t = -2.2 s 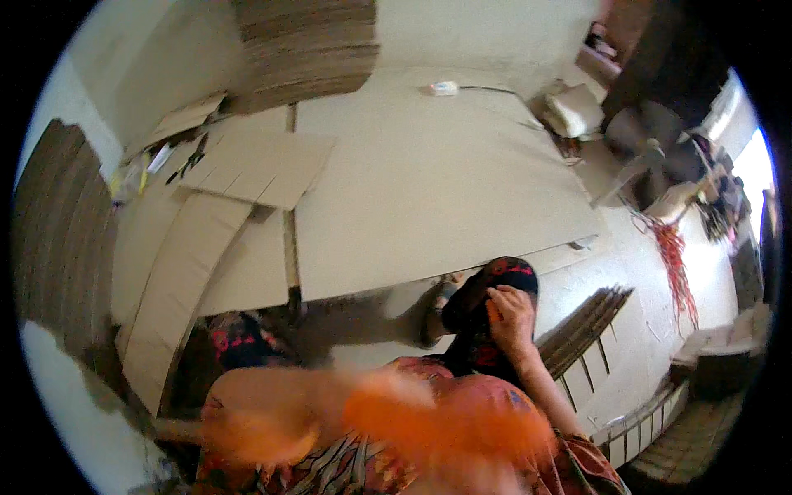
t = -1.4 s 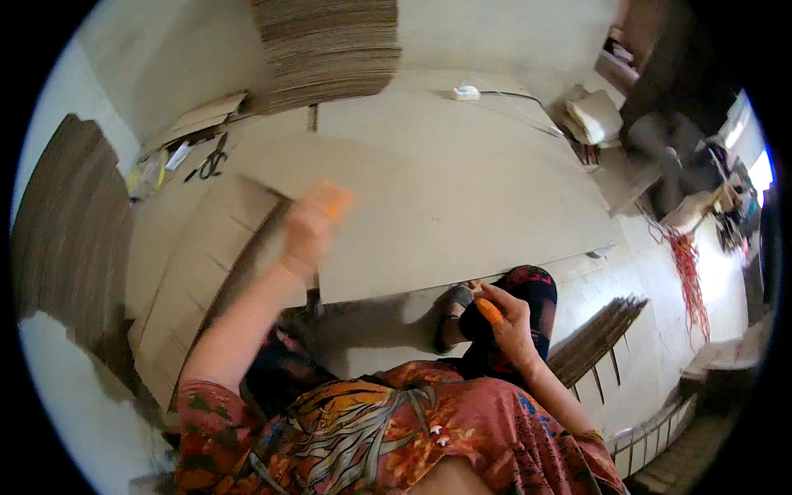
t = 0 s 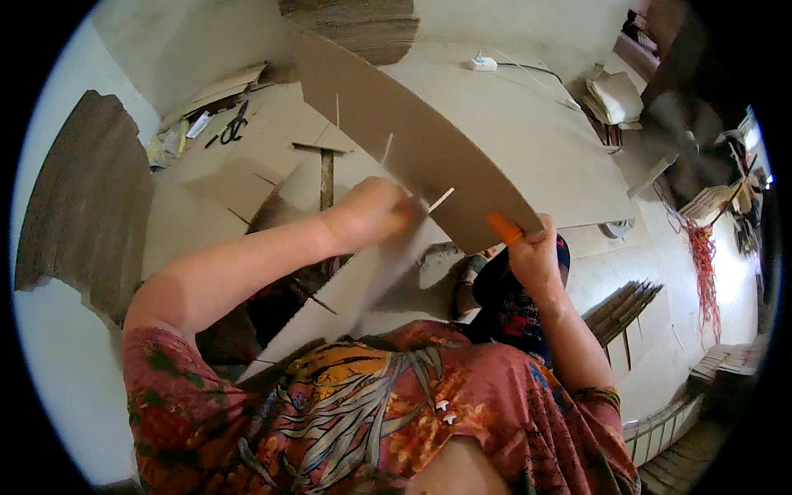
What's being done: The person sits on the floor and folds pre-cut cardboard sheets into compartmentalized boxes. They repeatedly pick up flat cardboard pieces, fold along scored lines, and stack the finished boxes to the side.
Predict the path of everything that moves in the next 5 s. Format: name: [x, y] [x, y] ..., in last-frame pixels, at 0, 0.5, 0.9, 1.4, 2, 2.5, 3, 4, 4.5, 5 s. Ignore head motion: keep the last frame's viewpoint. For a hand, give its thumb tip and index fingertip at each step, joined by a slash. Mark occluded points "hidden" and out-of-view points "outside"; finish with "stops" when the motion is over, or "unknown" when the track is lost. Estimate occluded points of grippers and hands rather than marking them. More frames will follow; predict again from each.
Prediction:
short slotted cardboard strip: [415, 142] [403, 183] [378, 176] [365, 143] [402, 162] [401, 168] [383, 145] [494, 111] [519, 100] [519, 100]
long slotted cardboard strip: [340, 297] [359, 282] [328, 299] [328, 313] [375, 294] [377, 300] [374, 304] [427, 240] [429, 217] [429, 217]
long slotted cardboard strip: [223, 210] [223, 210] [207, 231] [241, 273] [322, 257] [335, 265] [323, 263] [415, 195] [432, 175] [432, 175]
long slotted cardboard strip: hidden hidden hidden hidden [212, 217] [209, 231] [267, 253] [397, 185] [409, 160] [409, 160]
short slotted cardboard strip: [303, 124] [303, 124] [303, 124] [303, 124] [303, 124] [303, 124] [303, 124] [317, 124] [322, 109] [496, 100]
left hand: [401, 218]/[402, 214] [391, 207]/[378, 209] [251, 203]/[244, 201] [281, 163]/[270, 168] [343, 180]/[327, 183] [234, 196]/[232, 200] [314, 154]/[304, 160] [327, 152]/[335, 138] [328, 114]/[330, 107] [453, 188]/[483, 159]
right hand: [491, 220]/[490, 218] [470, 238]/[474, 221] [454, 202]/[436, 163] [495, 224]/[459, 172] [502, 209]/[474, 165] [498, 219]/[469, 177] [501, 228]/[468, 181] [552, 139]/[533, 111] [525, 160]/[527, 124] [567, 156]/[560, 148]

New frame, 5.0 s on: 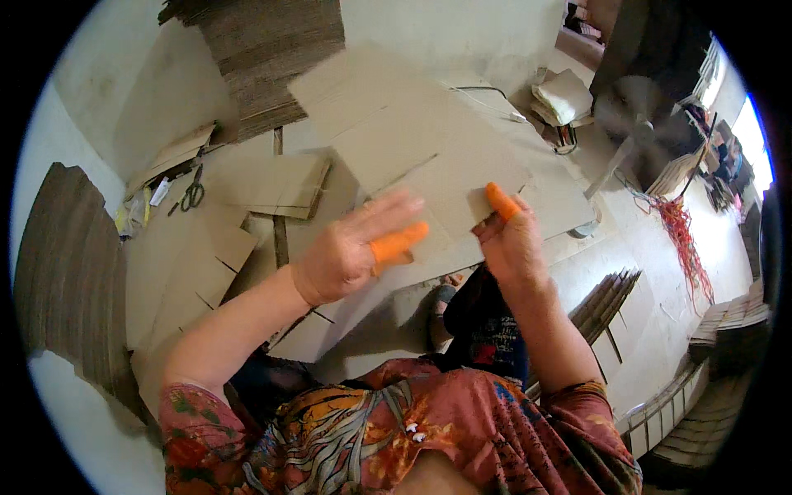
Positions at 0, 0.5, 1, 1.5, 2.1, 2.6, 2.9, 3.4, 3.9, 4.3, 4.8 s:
short slotted cardboard strip: [445, 143] [445, 143] [445, 143] [445, 143] [445, 143] [492, 157] [490, 158] [466, 152] [443, 128] [441, 128] [475, 164]
long slotted cardboard strip: [328, 322] [328, 322] [328, 322] [328, 322] [385, 279] [402, 291] [393, 297] [390, 297] [402, 278] [401, 272] [362, 290]
long slotted cardboard strip: [362, 242] [362, 242] [362, 242] [362, 242] [362, 242] [384, 247] [372, 251] [355, 249] [363, 245] [362, 240] [328, 263]
long slotted cardboard strip: [345, 223] [345, 223] [325, 219] [317, 216] [320, 213] [328, 217] [326, 206] [322, 230] [322, 225] [320, 216] [314, 220]
short slotted cardboard strip: [415, 155] [505, 121] [462, 133] [464, 153] [453, 162] [460, 175] [457, 177] [433, 186] [422, 161] [422, 161] hidden
short slotted cardboard strip: [266, 179] [266, 179] [266, 179] [266, 179] [266, 179] [266, 179] [266, 179] [266, 179] [267, 187] [265, 181] [353, 132]
left hand: [388, 247]/[411, 216] [319, 242]/[318, 233] [289, 239]/[292, 227] [280, 238]/[283, 228] [439, 236]/[435, 221] [419, 192]/[404, 175] [402, 208]/[398, 203] [341, 188]/[331, 196] [301, 214]/[301, 197] [285, 199]/[284, 197] [340, 192]/[348, 166]
right hand: [504, 188]/[497, 181] [572, 190]/[575, 170] [543, 182]/[543, 167] [530, 190]/[527, 182] [510, 202]/[506, 196] [517, 231]/[528, 196] [524, 240]/[508, 192] [499, 231]/[477, 194] [498, 197]/[478, 167] [497, 194]/[480, 161] [436, 163]/[421, 155]

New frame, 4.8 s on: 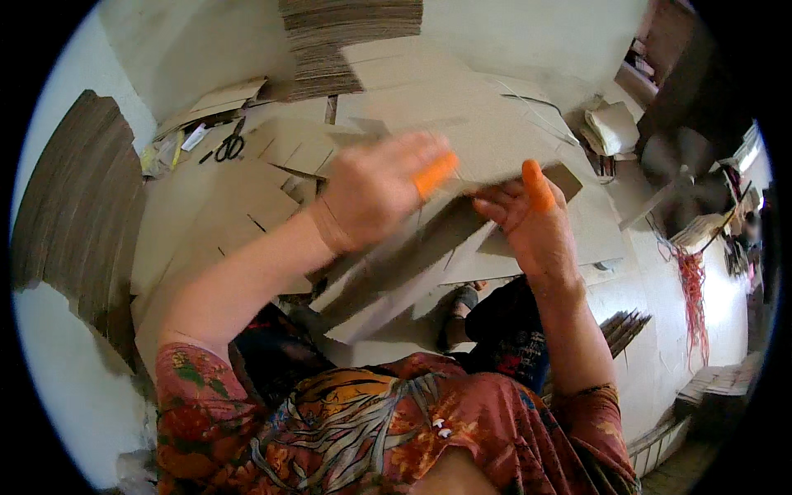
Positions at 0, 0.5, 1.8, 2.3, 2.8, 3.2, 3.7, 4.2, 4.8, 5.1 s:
short slotted cardboard strip: [557, 181] hidden [522, 143] [528, 145] [505, 136] [511, 126] [520, 120] [529, 124] stops
long slotted cardboard strip: [415, 291] [415, 291] [449, 287] [455, 273] [464, 264] [486, 241] [481, 232] [440, 265] stops
long slotted cardboard strip: [377, 254] [377, 254] [392, 242] [396, 241] [408, 235] [435, 210] [435, 200] [397, 224] stops
long slotted cardboard strip: [364, 197] [360, 200] [343, 199] [341, 207] [351, 208] [384, 188] [389, 172] [375, 175] [354, 180] [354, 180]
short slotted cardboard strip: hidden hidden [508, 165] [508, 166] [483, 160] [492, 149] [500, 140] [510, 154] stops
short slotted cardboard strip: [452, 118] [510, 132] [472, 182] [465, 181] [452, 197] [471, 185] [480, 176] [481, 183] stops
short slotted cardboard strip: [303, 148] [303, 148] [303, 148] [303, 148] [303, 148] [312, 151] [305, 142] [385, 110] [492, 137] [463, 176]
left hand: [418, 176]/[432, 151] [327, 208]/[324, 197] [380, 161]/[364, 141] [377, 175]/[375, 174] [375, 177]/[366, 180] [328, 176]/[326, 165] [321, 168]/[323, 161] [361, 176]/[384, 150] [308, 275]/[309, 262] [316, 271]/[318, 262]
right hand: [522, 170]/[504, 157] [591, 223]/[591, 209] [525, 258]/[530, 242] [534, 255]/[529, 213] [536, 248]/[514, 212] [547, 230]/[532, 199] [544, 217]/[535, 186] [498, 188]/[486, 166] [568, 235]/[566, 223] [531, 250]/[530, 242]

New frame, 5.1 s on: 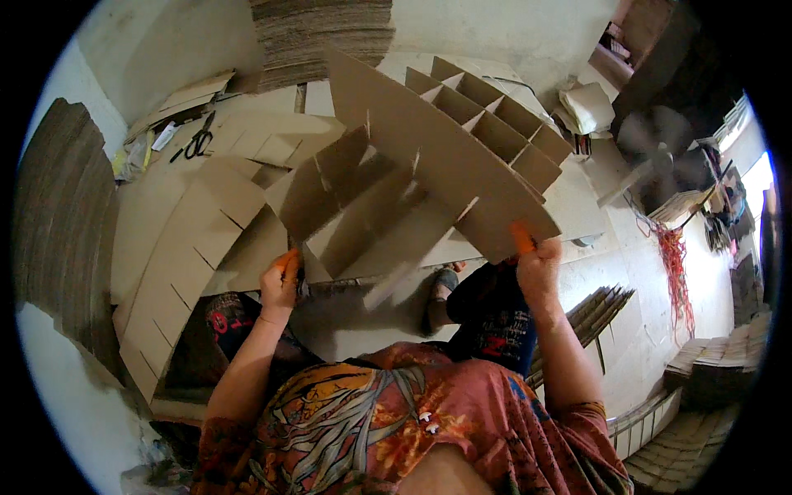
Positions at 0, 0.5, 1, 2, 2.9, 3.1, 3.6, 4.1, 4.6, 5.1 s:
long slotted cardboard strip: [445, 235] [470, 213] [485, 201] [485, 174] [485, 174] [485, 174] [485, 174] [485, 174] [485, 174] [478, 205]
long slotted cardboard strip: [377, 204] [410, 176] [423, 165] [438, 135] [438, 135] [438, 135] [438, 135] [438, 135] [438, 135] [427, 161]
long slotted cardboard strip: [328, 161] [355, 145] [370, 138] [396, 104] [396, 104] [396, 104] [396, 104] [396, 104] [396, 104] [383, 125]
short slotted cardboard strip: [439, 155] [428, 176] [432, 177] [448, 165] stops
short slotted cardboard strip: [272, 139] [272, 139] [278, 141] [413, 133] [432, 156] [418, 149] [465, 166] [430, 159] [412, 186] [412, 203]
left hand: [294, 262]/[296, 252] [283, 264]/[286, 252] [296, 179]/[296, 157] [335, 193]/[348, 164] [361, 288]/[364, 274] [351, 288]/[354, 274] [356, 297]/[360, 288] [364, 295]/[364, 288] [366, 292]/[368, 281] [346, 275]/[347, 263]
right hand: [512, 228]/[511, 220] [488, 253]/[499, 224] [515, 225]/[505, 196] [462, 200]/[453, 173] [516, 229]/[515, 214] [481, 228]/[482, 214] [476, 230]/[476, 219] [466, 233]/[466, 230] [478, 240]/[482, 231] [483, 262]/[494, 231]

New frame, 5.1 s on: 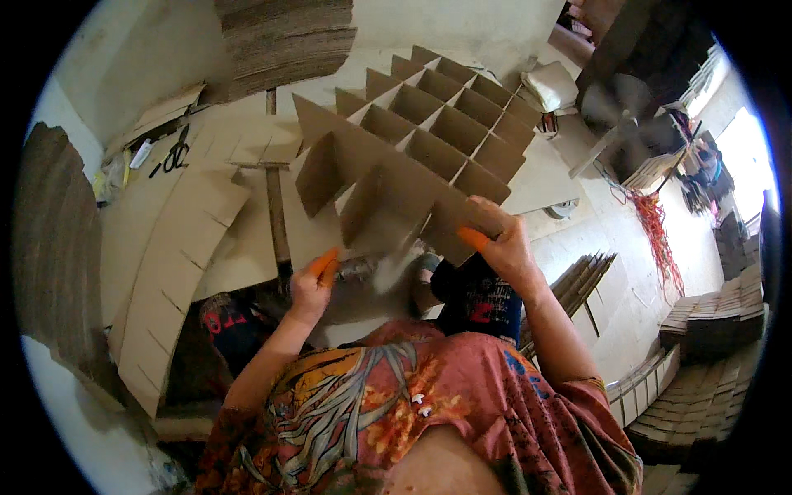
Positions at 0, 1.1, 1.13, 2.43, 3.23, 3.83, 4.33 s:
short slotted cardboard strip: [476, 82] [469, 87] [464, 91] hidden hidden hidden hidden
long slotted cardboard strip: [452, 179] [448, 156] [445, 166] [590, 327] [589, 285] stops
long slotted cardboard strip: [398, 146] [407, 136] [418, 137] hidden hidden hidden hidden
long slotted cardboard strip: [353, 118] [384, 110] [404, 113] hidden hidden hidden hidden
short slotted cardboard strip: [423, 146] [417, 157] [421, 162] hidden hidden hidden hidden
short slotted cardboard strip: [390, 179] [399, 210] [406, 216] hidden hidden hidden hidden
left hand: [333, 264]/[332, 252] [372, 242]/[375, 217] [387, 252]/[389, 228] [374, 310]/[373, 304] [300, 217]/[299, 201] [270, 155]/[270, 152] [331, 187]/[344, 174]
right hand: [463, 230]/[470, 201] [438, 172]/[449, 157] [429, 178]/[442, 161] [550, 334]/[561, 330] [471, 269]/[465, 255] [430, 287]/[422, 275] [430, 248]/[419, 236]

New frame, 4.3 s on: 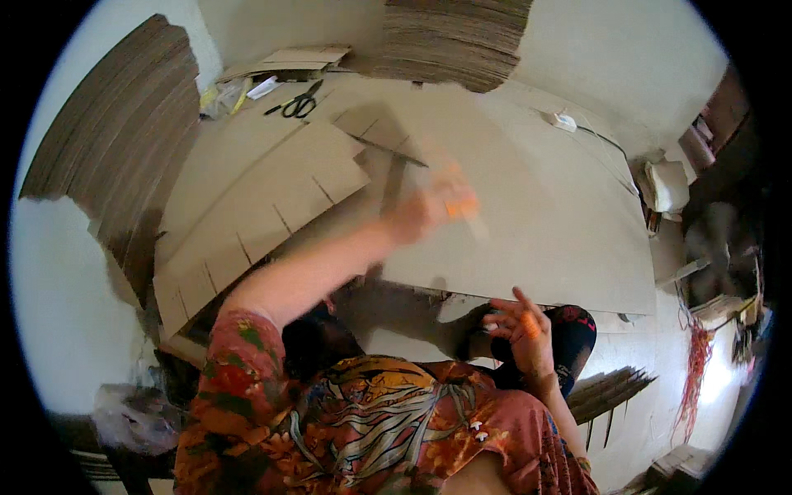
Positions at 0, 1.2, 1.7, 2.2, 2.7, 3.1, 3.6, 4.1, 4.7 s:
short slotted cardboard strip: [415, 142] [521, 182] [490, 233] [500, 222] [517, 214] [510, 244] [491, 240] [498, 232] [511, 251]
long slotted cardboard strip: [254, 217] [385, 318] [417, 329] [412, 342] [449, 346] [440, 343] [415, 355] [419, 352] [449, 349]
long slotted cardboard strip: hidden [288, 219] [288, 219] [265, 211] [413, 358] [431, 336] [400, 337] [404, 329] [421, 323]
long slotted cardboard strip: hidden hidden hidden hidden [281, 200] [281, 200] [242, 212] [248, 214] [378, 296]
left hand: [453, 211]/[470, 204] [466, 251]/[461, 241] [415, 222]/[400, 193] [354, 175]/[348, 165] [468, 233]/[467, 227] [478, 231]/[471, 234] [301, 199]/[284, 173] [291, 167]/[287, 168] [443, 202]/[447, 198]
right hand: [517, 310]/[511, 294] [559, 284]/[552, 284] [546, 291]/[564, 258] [541, 255]/[538, 236] [567, 276]/[563, 245] [553, 276]/[546, 251] [549, 276]/[541, 243] [554, 286]/[545, 249] [556, 290]/[548, 254]

